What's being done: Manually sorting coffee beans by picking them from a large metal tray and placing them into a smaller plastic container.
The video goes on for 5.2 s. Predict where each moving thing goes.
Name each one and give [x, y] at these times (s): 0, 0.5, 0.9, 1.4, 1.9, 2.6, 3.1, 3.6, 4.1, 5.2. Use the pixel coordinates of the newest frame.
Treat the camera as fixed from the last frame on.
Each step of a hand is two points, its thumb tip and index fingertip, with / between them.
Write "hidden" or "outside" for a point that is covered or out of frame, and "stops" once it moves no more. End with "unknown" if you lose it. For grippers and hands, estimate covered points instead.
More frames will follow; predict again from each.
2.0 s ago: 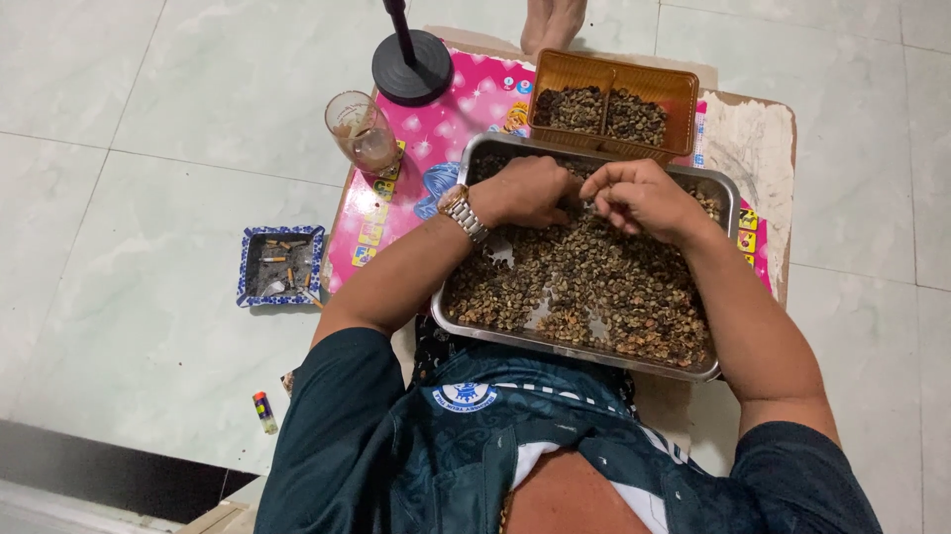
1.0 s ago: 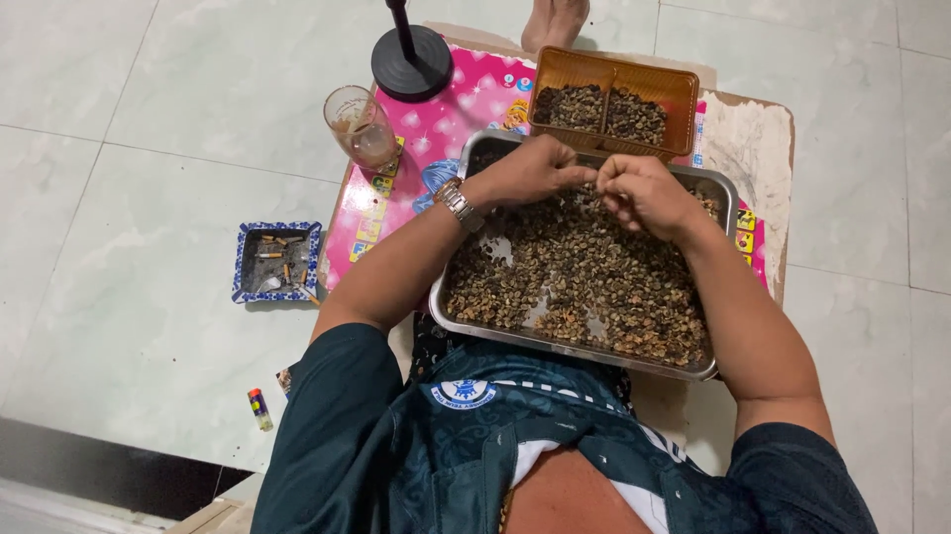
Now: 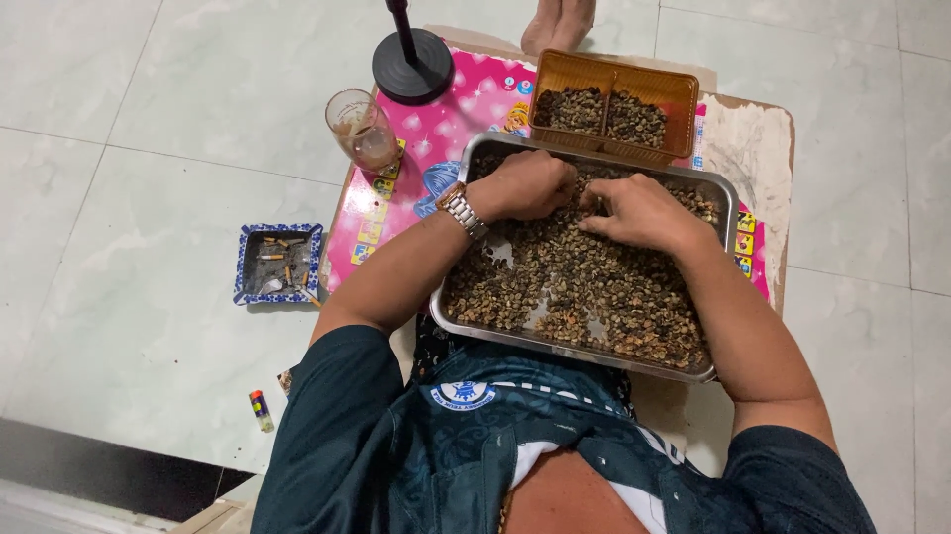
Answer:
left hand: [560, 197]/[556, 197] [563, 216]/[559, 209] [558, 203]/[555, 201] [560, 209]/[554, 206] [557, 219]/[552, 205] [558, 204]/[557, 201] [563, 189]/[561, 190] [605, 82]/[612, 79] [514, 249]/[515, 228] [540, 285]/[560, 224]
right hand: [589, 224]/[592, 212] [591, 229]/[594, 212] [592, 218]/[591, 218] [590, 231]/[593, 222] [593, 214]/[589, 211] [588, 212]/[590, 208] [586, 213]/[592, 205] [568, 228]/[574, 197] [585, 168]/[589, 162] [568, 298]/[576, 241]

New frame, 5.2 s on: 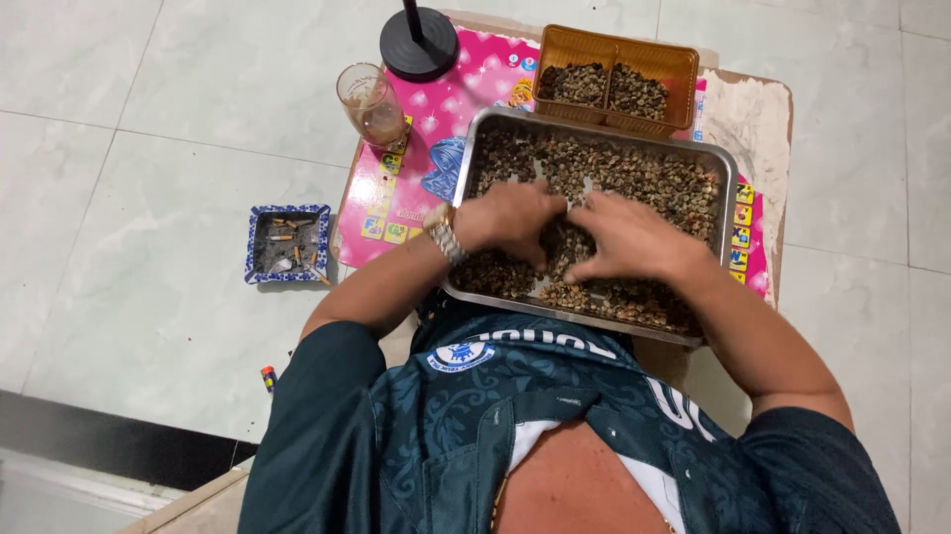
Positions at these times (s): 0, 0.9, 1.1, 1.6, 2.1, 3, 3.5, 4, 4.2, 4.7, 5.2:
left hand: [539, 266]/[560, 205] [536, 299]/[532, 290] [560, 280]/[552, 256] [557, 201]/[563, 164] [559, 187]/[564, 173] [563, 180]/[562, 173] [572, 154]/[563, 146] [565, 175]/[566, 164] [563, 181]/[559, 173] [574, 158]/[564, 154] [571, 156]/[570, 155]
right hand: [569, 279]/[576, 222] [629, 308]/[620, 291] [597, 256]/[590, 232] [609, 235]/[624, 182] [593, 182]/[590, 169] [583, 180]/[585, 176] [597, 166]/[595, 165] [587, 181]/[588, 156] [587, 181]/[586, 176] [591, 152]/[599, 162] [583, 166]/[597, 166]

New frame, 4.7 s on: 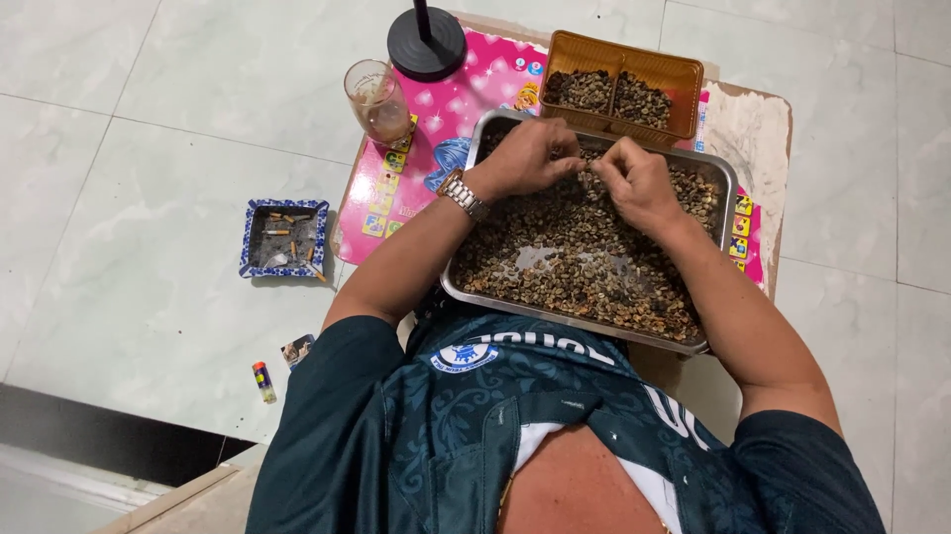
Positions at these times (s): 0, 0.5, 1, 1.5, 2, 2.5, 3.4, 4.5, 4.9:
left hand: [580, 167]/[570, 162] [577, 165]/[576, 164] [572, 161]/[577, 157] [582, 107]/[574, 118] [585, 108]/[575, 118] [541, 202]/[548, 200] [477, 135]/[469, 140] [317, 263]/[321, 285] [315, 260]/[324, 282]
right hand: [597, 162]/[604, 172] [587, 175]/[601, 176] [583, 193]/[590, 186] [595, 182]/[592, 176] [608, 174]/[596, 165] [630, 143]/[627, 121] [592, 206]/[593, 190] [654, 83]/[659, 48] [674, 147]/[672, 114]

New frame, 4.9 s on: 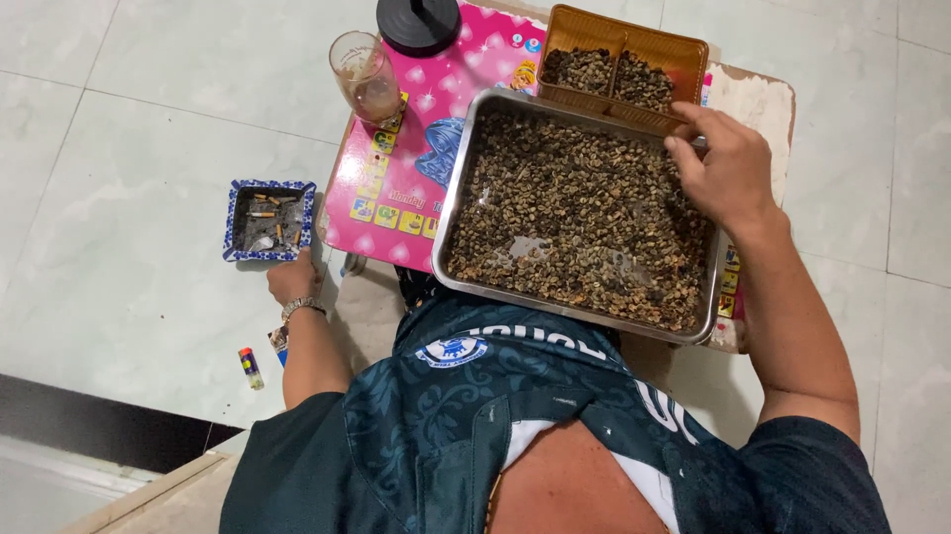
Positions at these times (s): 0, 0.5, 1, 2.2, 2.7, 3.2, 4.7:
lit cigarette: [294, 254] [283, 242] hidden [497, 508] [493, 491] [182, 198] [304, 236]
left hand: [305, 249]/[313, 272] [287, 251]/[291, 257] [33, 205]/outside [536, 532]/outside [537, 493]/[572, 515] [131, 172]/[144, 172] [551, 178]/[549, 177]
right hand: [678, 139]/[676, 104] [652, 173]/[653, 145] [643, 185]/[643, 160] [617, 222]/[616, 198] [616, 220]/[618, 197] [584, 221]/[589, 177] [582, 183]/[590, 174]

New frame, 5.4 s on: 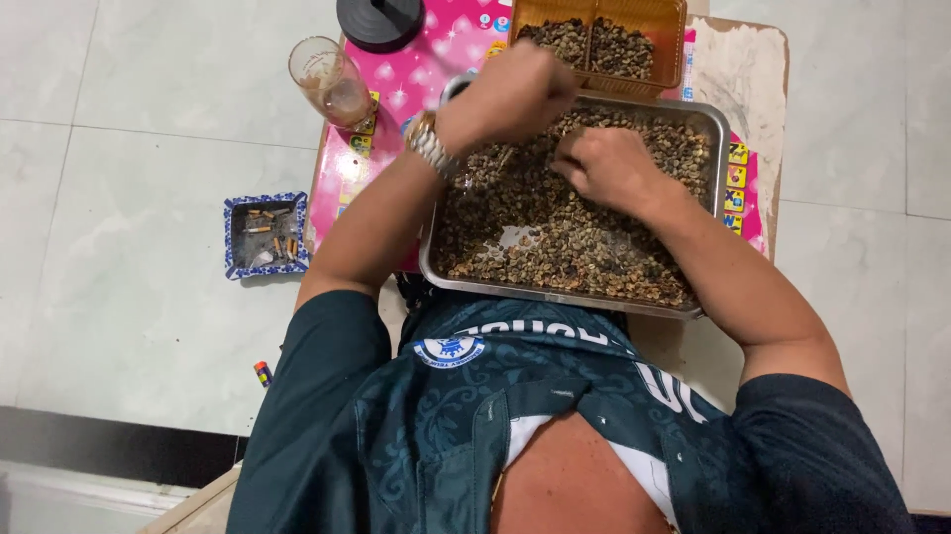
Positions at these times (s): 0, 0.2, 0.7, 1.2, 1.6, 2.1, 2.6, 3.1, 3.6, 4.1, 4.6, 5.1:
left hand: [545, 92]/[548, 113] [599, 4]/[570, 18] [558, 145]/[538, 141] [538, 164]/[531, 152] [544, 143]/[544, 142] [528, 129]/[541, 136] [532, 157]/[535, 155] [541, 136]/[527, 142] [536, 167]/[530, 155] [537, 154]/[532, 152] [541, 131]/[542, 132] [568, 64]/[576, 61]
right hand: [561, 164]/[566, 163] [562, 167]/[563, 158] [611, 67]/[605, 73] [559, 169]/[566, 139] [559, 147]/[563, 141] [575, 127]/[563, 123] [573, 161]/[569, 151] [566, 145]/[578, 142] [562, 163]/[563, 150] [563, 158]/[572, 151] [565, 159]/[579, 151] [570, 160]/[565, 159]

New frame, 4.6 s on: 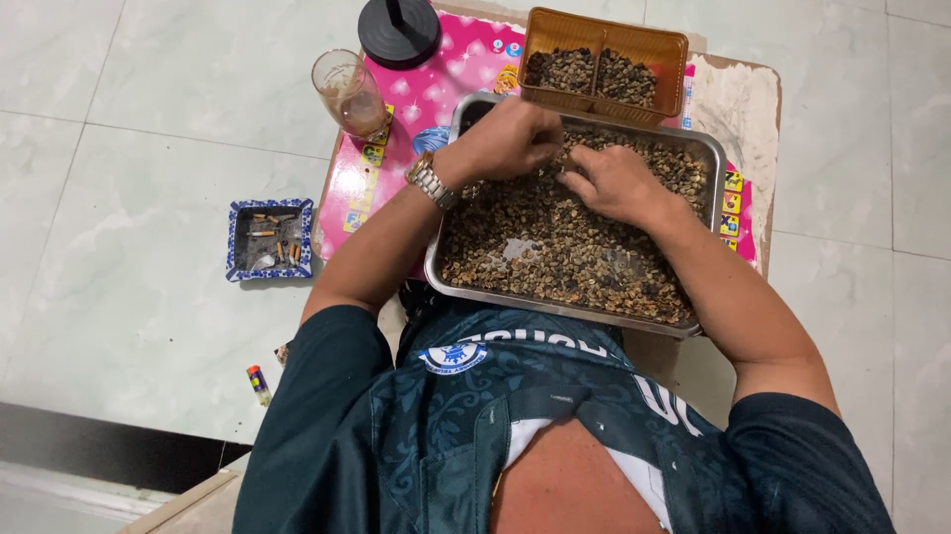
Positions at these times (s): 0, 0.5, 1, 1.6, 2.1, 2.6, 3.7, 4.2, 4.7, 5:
left hand: [549, 150]/[549, 150] [577, 88]/[584, 85] [534, 181]/[531, 176] [536, 172]/[531, 171] [535, 159]/[531, 160] [531, 164]/[529, 166] [539, 197]/[537, 185] [550, 201]/[539, 185] [555, 177]/[544, 177] [553, 174]/[548, 171]
right hand: [570, 178]/[583, 170] [575, 179]/[570, 178] [575, 162]/[589, 169] [569, 169]/[604, 195] [578, 163]/[612, 193] unknown

